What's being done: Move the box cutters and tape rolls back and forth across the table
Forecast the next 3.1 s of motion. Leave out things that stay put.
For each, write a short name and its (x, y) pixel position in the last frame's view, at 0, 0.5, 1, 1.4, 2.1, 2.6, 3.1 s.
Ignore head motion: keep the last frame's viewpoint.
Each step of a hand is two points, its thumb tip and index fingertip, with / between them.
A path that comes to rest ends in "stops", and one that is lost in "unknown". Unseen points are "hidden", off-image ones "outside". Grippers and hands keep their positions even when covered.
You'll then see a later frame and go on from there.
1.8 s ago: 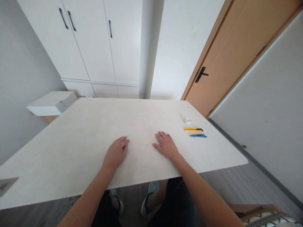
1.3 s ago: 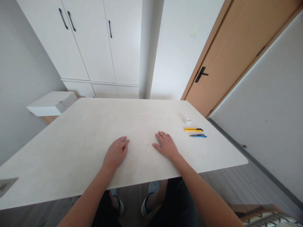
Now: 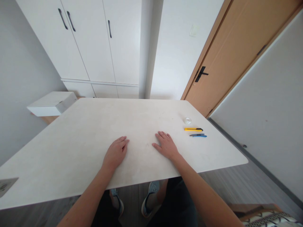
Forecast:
yellow box cutter: (194, 129) (194, 129) (194, 129) (193, 129) (184, 113) (180, 111) (193, 110)
blue box cutter: (198, 135) (198, 135) (196, 131) (192, 129) (197, 115) (181, 108) (193, 106)
right hand: (153, 143)/(155, 134) (168, 136)/(165, 133) (199, 132)/(195, 130) (196, 131)/(192, 128) (193, 117)/(193, 118) (181, 111)/(180, 110) (187, 109)/(190, 110)

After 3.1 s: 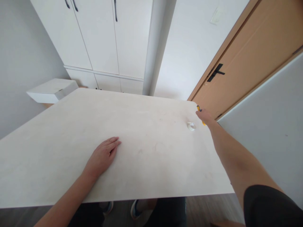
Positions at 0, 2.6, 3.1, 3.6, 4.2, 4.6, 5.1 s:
yellow box cutter: (201, 115) (74, 117) (76, 129) (74, 130) stops
blue box cutter: (201, 110) hidden hidden (82, 128) stops
clear tape roll: (191, 124) (70, 115) (76, 112) stops
right hand: (193, 112)/(196, 114) (64, 116)/(76, 112) (75, 118)/(88, 117) (90, 122)/(91, 121) (165, 144)/(167, 137) (165, 153)/(167, 140) (164, 154)/(167, 140)

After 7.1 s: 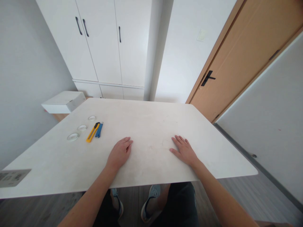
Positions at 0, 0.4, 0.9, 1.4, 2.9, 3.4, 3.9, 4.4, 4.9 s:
clear tape roll: (73, 137) (73, 137) (73, 137) (76, 127) (86, 116) (85, 117) (85, 117) (143, 131) (148, 137)
clear tape roll: (82, 128) (82, 128) (82, 128) hidden (87, 117) (86, 119) (86, 119) (143, 132) (148, 138)
clear tape roll: (92, 118) (92, 118) (92, 118) hidden (87, 119) (86, 120) (86, 120) (143, 134) (148, 139)
right hand: (171, 149)/(172, 138) (169, 145)/(170, 138) (80, 137)/(77, 133) (76, 132)/(75, 126) (92, 119)/(87, 116) (92, 119)/(87, 117) (93, 120)/(88, 118) (146, 134)/(143, 130) (151, 141)/(147, 137)

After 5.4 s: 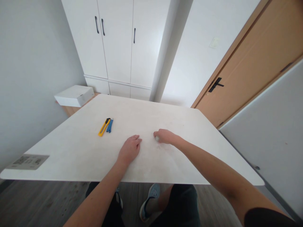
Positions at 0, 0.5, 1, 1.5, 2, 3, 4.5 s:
yellow box cutter: (104, 127) (104, 127) (104, 127) (104, 127) (104, 127) (103, 129) (200, 138)
clear tape roll: (157, 137) (158, 137) (194, 122) stops
clear tape roll: (157, 138) (158, 138) (194, 123) stops
clear tape roll: (157, 139) (158, 139) (194, 124) stops
right hand: (159, 142)/(155, 138) (159, 142)/(155, 138) (194, 127)/(192, 123) (192, 128)/(189, 125) (192, 127)/(192, 118) (105, 123)/(102, 125) (204, 141)/(201, 138)

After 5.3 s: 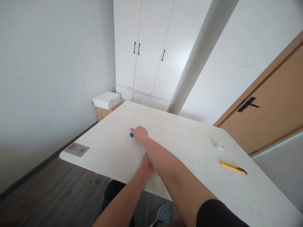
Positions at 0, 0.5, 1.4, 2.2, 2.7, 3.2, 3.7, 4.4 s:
blue box cutter: (132, 134) hidden hidden (245, 178) stops

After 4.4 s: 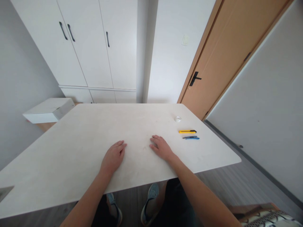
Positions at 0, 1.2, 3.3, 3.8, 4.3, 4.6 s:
yellow box cutter: (188, 132) (189, 120) (67, 127) (87, 134) (77, 140) (77, 140)
blue box cutter: (191, 137) (190, 119) (64, 125) (79, 128) (82, 136) (81, 138)
clear tape roll: (178, 118) (178, 118) (69, 131) stops
right hand: (152, 144)/(150, 139) (187, 122)/(188, 120) (62, 133)/(74, 128) (77, 131)/(87, 131) (82, 135)/(88, 134) (110, 136)/(111, 137)

